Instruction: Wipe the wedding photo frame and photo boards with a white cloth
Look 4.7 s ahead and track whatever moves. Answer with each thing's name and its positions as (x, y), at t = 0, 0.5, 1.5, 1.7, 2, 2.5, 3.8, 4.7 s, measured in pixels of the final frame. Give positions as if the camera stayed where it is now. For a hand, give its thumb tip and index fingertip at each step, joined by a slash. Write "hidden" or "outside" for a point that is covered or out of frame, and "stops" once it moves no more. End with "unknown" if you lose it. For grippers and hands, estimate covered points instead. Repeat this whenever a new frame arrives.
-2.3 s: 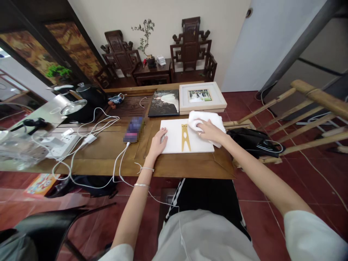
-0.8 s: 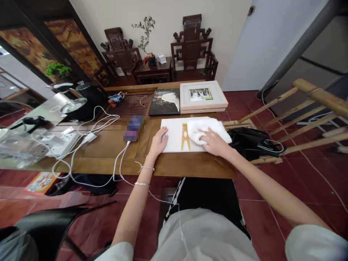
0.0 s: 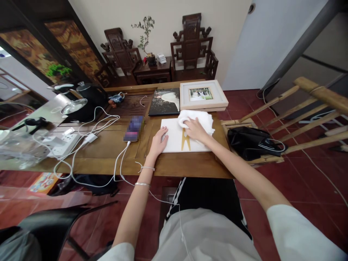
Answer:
white cloth: (196, 123) (191, 145) (178, 138) (184, 146) (191, 130) (179, 119) (206, 119) (204, 129)
left hand: (167, 136)/(169, 130) (167, 136)/(170, 130) (159, 131)/(162, 122) (161, 130)/(164, 124) (167, 133)/(169, 129) (167, 136)/(170, 130) stops
right hand: (188, 129)/(181, 126) (186, 160)/(179, 160) (173, 154)/(168, 152) (182, 163)/(175, 163) (186, 142)/(180, 140) (172, 124)/(168, 125) (202, 126)/(196, 125) (193, 135)/(186, 130)

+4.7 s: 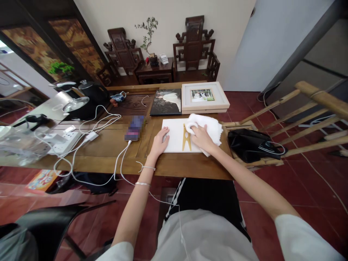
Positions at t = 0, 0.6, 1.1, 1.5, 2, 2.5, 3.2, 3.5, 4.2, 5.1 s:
white cloth: (205, 130) (181, 145) (175, 120) (203, 122) (212, 147) (191, 123) (203, 140) (211, 123) (208, 133) (219, 150)
white photo board with couple portrait: (188, 135) (188, 134) (188, 135) (188, 135) (187, 134) (188, 135) (187, 134) (188, 135) (185, 134) (195, 137)
left hand: (168, 136)/(171, 130) (157, 128)/(164, 123) (168, 134)/(170, 130) (168, 136)/(170, 131) (168, 136)/(170, 131) (166, 132)/(167, 125) (169, 134)/(170, 130) (169, 135)/(170, 130) (153, 128)/(154, 121) (171, 155)/(172, 152)
right hand: (194, 136)/(187, 131) (178, 161)/(171, 162) (167, 125)/(163, 125) (197, 124)/(192, 125) (221, 162)/(214, 166) (183, 132)/(176, 130) (210, 154)/(201, 157) (206, 133)/(198, 131) (204, 148)/(201, 152) (211, 127)/(212, 125)

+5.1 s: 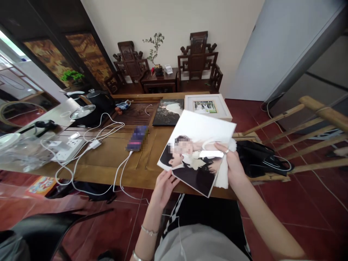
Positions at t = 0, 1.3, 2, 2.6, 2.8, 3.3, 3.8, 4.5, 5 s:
white cloth: (222, 168) (214, 162) stops
white photo board with couple portrait: (197, 152) (165, 149) (161, 148) (162, 146) (162, 145) (164, 130) (169, 114) (169, 113) (165, 120)
dark photo board with bride in gown: (169, 112) (169, 112) (169, 112) (167, 109) (165, 105) (166, 94) (174, 90) (176, 94) (175, 104)
left hand: (172, 169)/(174, 165) (157, 161)/(156, 153) (155, 161)/(153, 155) (156, 160)/(153, 154) (156, 159)/(153, 153) (161, 140)/(158, 136) (169, 124)/(165, 120) (168, 123)/(167, 119) (181, 120)/(176, 112)
right hand: (214, 143)/(215, 141) (186, 135)/(182, 135) (171, 126)/(171, 117) (173, 116)/(169, 111) (174, 110)/(169, 107) (182, 102)/(176, 98) (193, 103)/(184, 95) (196, 107)/(185, 98) (193, 116)/(182, 111)

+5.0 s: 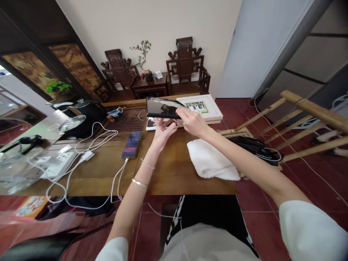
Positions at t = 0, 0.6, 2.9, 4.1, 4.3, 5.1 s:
white cloth: (211, 160) (208, 156) (240, 141) (205, 148) (204, 146) (202, 150)
dark photo board with bride in gown: (166, 108) (158, 143) (180, 156) (184, 151) stops
left hand: (174, 123)/(168, 115) (144, 160)/(142, 158) (160, 158)/(159, 156) (164, 149)/(159, 152) (163, 148)/(156, 152) (164, 153)/(166, 145)
right hand: (184, 118)/(174, 114) (216, 175)/(212, 173) (248, 143)/(249, 125) (210, 161)/(199, 163) (209, 160)/(198, 161) (207, 164)/(197, 167)

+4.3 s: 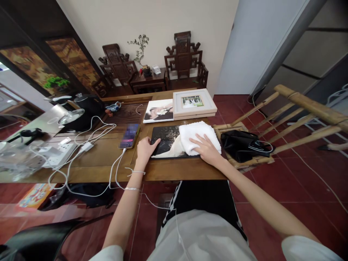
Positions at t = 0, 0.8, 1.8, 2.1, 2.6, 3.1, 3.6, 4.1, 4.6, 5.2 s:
white cloth: (199, 138) (197, 142) (194, 128) (197, 122) (205, 152) (197, 125) (201, 141) (196, 122) (202, 148) (194, 124)
left hand: (159, 139)/(153, 143) (160, 143)/(162, 137) (162, 141)/(162, 135) (162, 142)/(162, 135) (162, 142)/(162, 135) (162, 142)/(161, 135) (161, 142)/(160, 134) (161, 141)/(160, 134) (160, 142)/(160, 133) (159, 139)/(160, 131)
right hand: (203, 150)/(192, 151) (200, 153)/(191, 156) (199, 137)/(188, 133) (201, 130)/(190, 127) (214, 167)/(202, 170) (200, 132)/(188, 129) (208, 153)/(198, 156) (199, 129)/(187, 127) (209, 161)/(196, 164) (197, 132)/(187, 130)

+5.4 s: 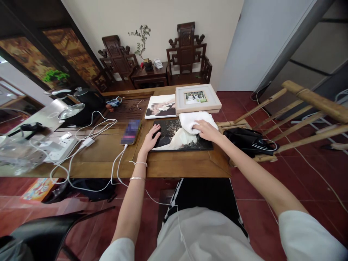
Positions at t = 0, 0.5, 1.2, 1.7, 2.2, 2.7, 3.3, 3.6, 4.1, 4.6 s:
white cloth: (198, 122) (203, 142) (202, 131) (202, 132) (201, 122) (204, 145) (202, 120) (209, 146) (195, 128) (197, 136)
right hand: (201, 131)/(189, 128) (211, 156)/(197, 156) (207, 143)/(193, 141) (208, 144)/(195, 142) (205, 131)/(193, 128) (212, 160)/(198, 161) (206, 129)/(195, 126) (217, 161)/(204, 163) (200, 138)/(188, 135) (201, 148)/(188, 147)

